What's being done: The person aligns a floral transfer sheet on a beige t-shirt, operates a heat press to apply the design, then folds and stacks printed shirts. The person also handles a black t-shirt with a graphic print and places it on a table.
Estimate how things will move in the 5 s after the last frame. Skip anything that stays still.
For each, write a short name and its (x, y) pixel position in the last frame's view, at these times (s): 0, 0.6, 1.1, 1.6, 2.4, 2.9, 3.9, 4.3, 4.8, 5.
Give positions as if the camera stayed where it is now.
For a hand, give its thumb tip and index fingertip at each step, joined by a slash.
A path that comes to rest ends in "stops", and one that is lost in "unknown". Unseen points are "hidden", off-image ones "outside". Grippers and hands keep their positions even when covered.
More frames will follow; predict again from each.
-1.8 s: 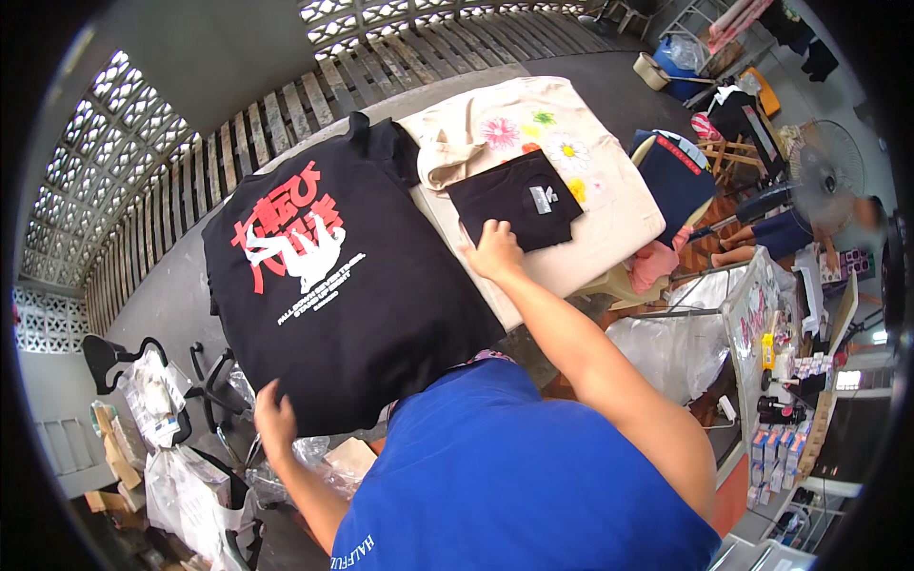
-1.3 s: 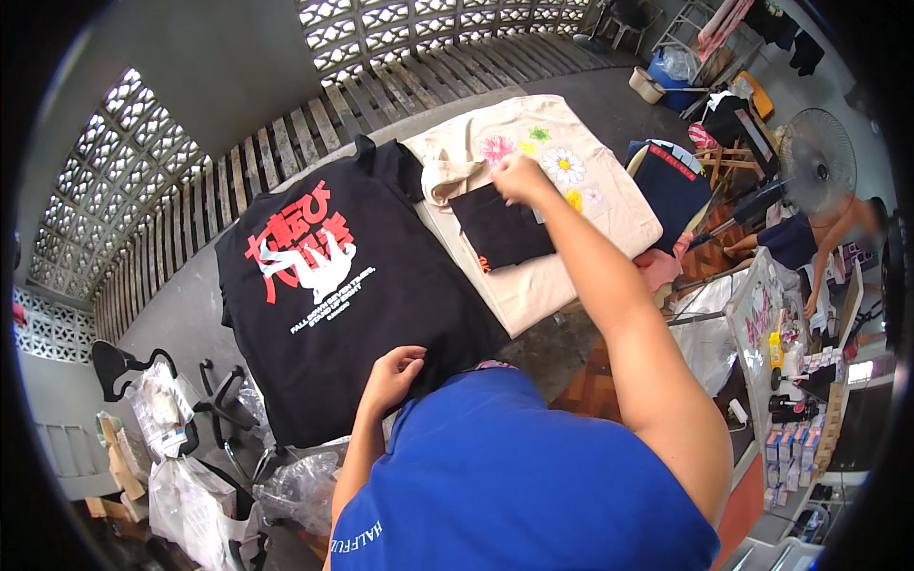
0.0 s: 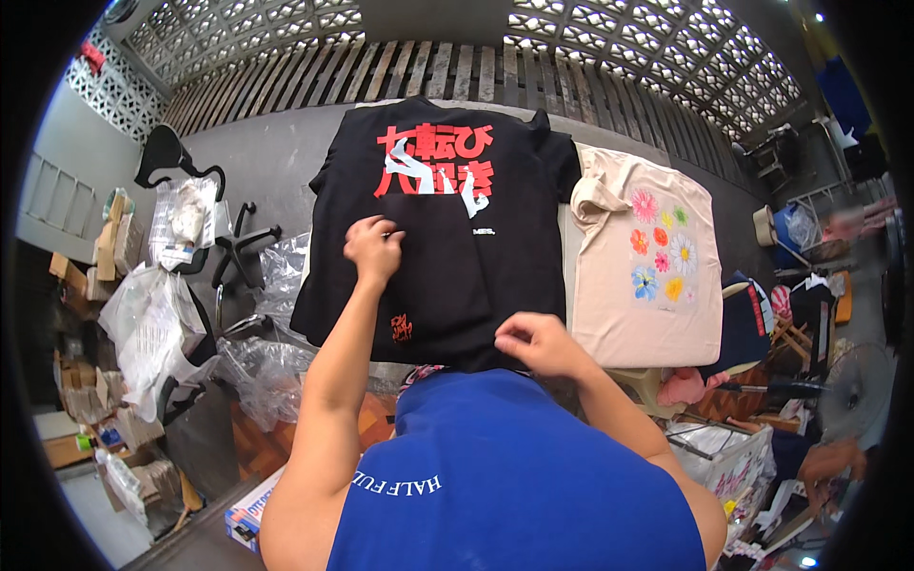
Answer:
black t-shirt with orange and yellow graffiti print: (436, 278) (436, 303) (465, 314) (464, 352) (452, 285) (411, 307) (240, 324) (410, 166) (448, 3) (486, 181)
left hand: (403, 241)/(398, 236) (425, 281)/(414, 252) (400, 284)/(393, 291) (220, 162)/(214, 151) unknown
right hand: (504, 339)/(506, 335) (456, 319)/(468, 298) (564, 361)/(565, 367) (585, 487)/(594, 468) (687, 433)/(703, 427) (533, 413)/(549, 409) (710, 536)/(786, 472) outside (831, 138)/(821, 118) (678, 296)/(668, 283)

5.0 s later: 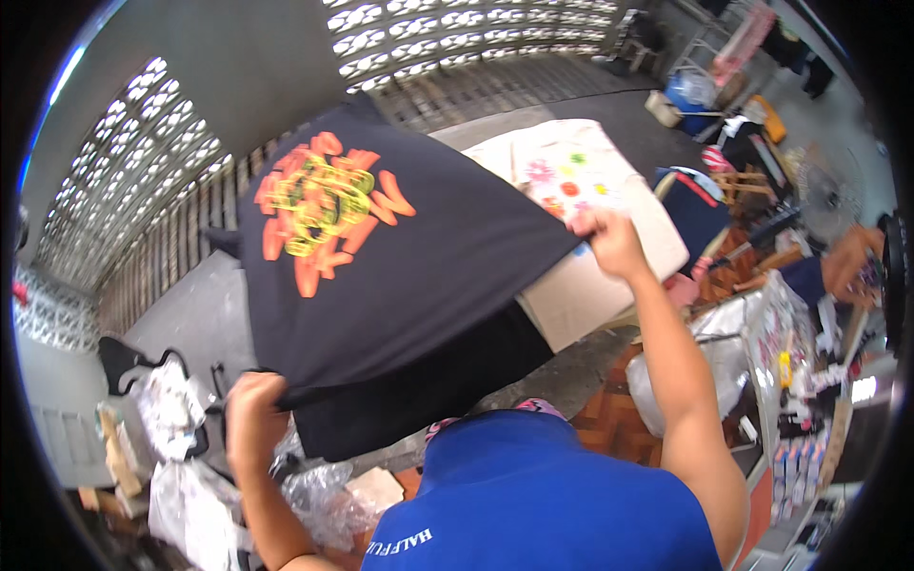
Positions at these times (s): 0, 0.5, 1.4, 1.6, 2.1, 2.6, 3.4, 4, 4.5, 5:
black t-shirt with orange and yellow graffiti print: (378, 250) (439, 262) stops
left hand: (278, 410)/(269, 406) (531, 328)/(534, 313) (594, 249)/(578, 225) (596, 249)/(582, 222) (641, 265)/(636, 237) (645, 258)/(636, 233) (602, 241)/(580, 221) (548, 237)/(533, 216) (613, 249)/(607, 235) (630, 242)/(628, 240)
right hand: (598, 237)/(581, 234) (601, 399)/(598, 396) (629, 440)/(626, 439) (662, 373)/(659, 376) (660, 372)/(657, 374) (776, 315)/(775, 315) (806, 206)/(805, 200) (638, 260)/(634, 236) (646, 267)/(645, 246) (643, 247)/(639, 237)

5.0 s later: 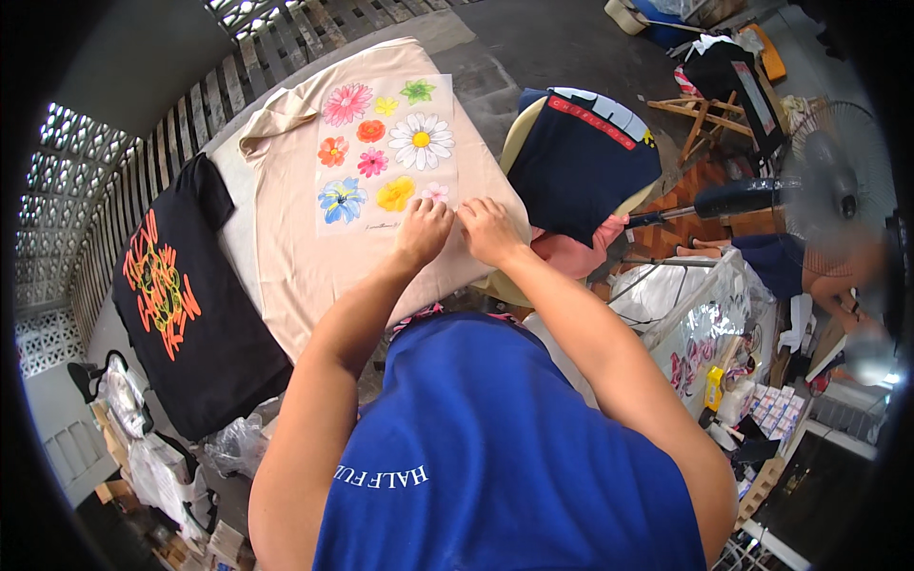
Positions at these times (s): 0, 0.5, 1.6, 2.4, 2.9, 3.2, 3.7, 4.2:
beige t-shirt with floral print: (374, 186) (374, 186) (374, 186) (374, 186) (374, 186) (374, 186) (374, 186) (387, 203)
large translucent floral transfer film: (386, 154) (387, 156) (391, 137) (641, 272) (580, 422) (615, 412) hidden hidden
left hand: (444, 221)/(443, 217) (402, 279)/(397, 251) (415, 296)/(402, 266) (370, 181)/(363, 151) (360, 189)/(345, 163) (362, 231)/(347, 203) (304, 230)/(279, 213) (277, 154)/(255, 155)
right hand: (466, 229)/(461, 214) (444, 199)/(440, 197) (442, 95)/(443, 92) (656, 350)/(664, 346) (537, 469)/(540, 465) (586, 430)/(582, 424) (484, 418)/(486, 417) (510, 377)/(508, 375)

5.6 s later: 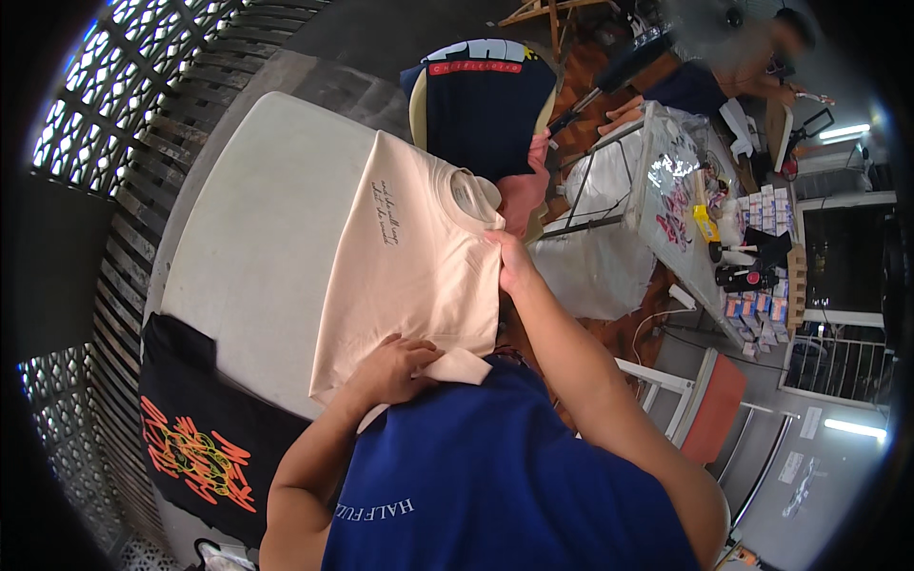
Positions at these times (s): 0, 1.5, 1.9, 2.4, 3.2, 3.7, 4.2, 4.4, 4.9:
beige t-shirt with floral print: (407, 278) (604, 343) (679, 365) (705, 362) (733, 405) (761, 416) (704, 410) (690, 403) (706, 408)
small translucent transfer film strip: (386, 213) (482, 243) (615, 291) hidden hidden hidden hidden hidden hidden
left hand: (429, 375)/(438, 357) (466, 254)/(461, 257) (619, 272)/(619, 279) (647, 362)/(659, 368) (729, 331)/(732, 333) (803, 323)/(803, 319) (776, 362)/(775, 357) (761, 361)/(760, 358) (712, 349)/(706, 347)
right hand: (484, 231)/(471, 222) (683, 360)/(674, 334) (669, 409)/(658, 400) (688, 363)/(685, 364) (714, 490)/(721, 487) (711, 541)/(712, 541) (727, 490)/(723, 493) (717, 473)/(712, 478) (687, 448)/(682, 457)

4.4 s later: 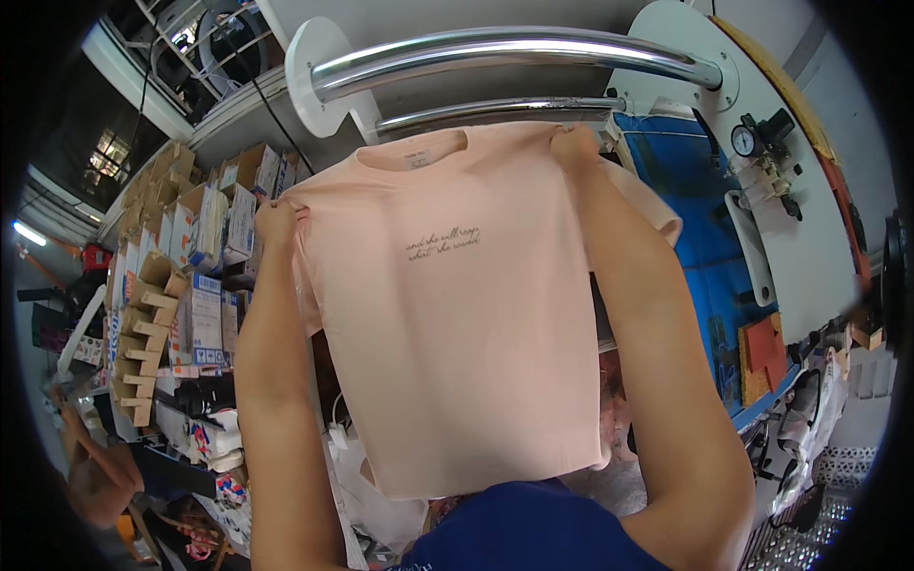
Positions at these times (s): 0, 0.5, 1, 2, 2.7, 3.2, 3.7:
beige t-shirt with floral print: (457, 307) (454, 310) (470, 275) (437, 277) stops
sliding heat press head with blue platen: (743, 221) (743, 221) (743, 221) (743, 236) (553, 330) (457, 316) (457, 316)
black t-shirt with Nekojira print: (644, 353) (644, 353) (644, 353) (644, 353) (644, 353) (644, 353) (671, 286)
left hand: (290, 194)/(288, 195) (365, 413)/(366, 394) (360, 438)/(375, 434) (422, 520)/(422, 520) (444, 503)/(446, 501) (462, 545)/(462, 546) (593, 417)/(600, 412)
right hand: (554, 129)/(563, 127) (555, 363)/(571, 332) (584, 409)/(589, 407) (780, 309)/(783, 301) (541, 468)/(638, 442) (588, 450)/(632, 412) (760, 345)/(744, 352)

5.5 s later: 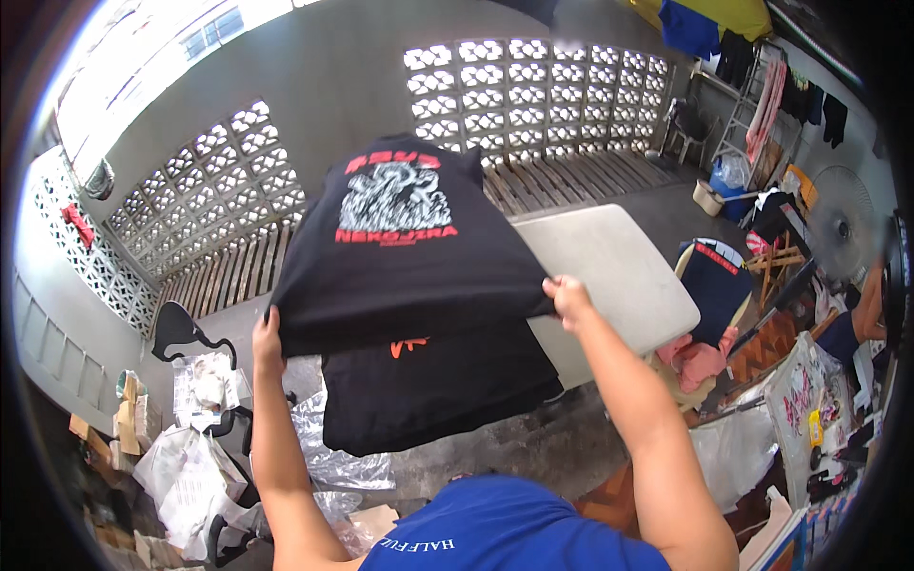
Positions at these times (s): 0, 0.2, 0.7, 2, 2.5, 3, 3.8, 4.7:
black t-shirt with Nekojira print: (400, 250) (425, 327) (461, 314) hidden hidden hidden hidden hidden
left hand: (272, 293)/(280, 293) (320, 417)/(319, 420) (497, 423)/(492, 426) (689, 424)/(687, 426) unknown
right hand: (547, 269)/(545, 274) (553, 382)/(553, 381) (623, 558)/(618, 563) unknown

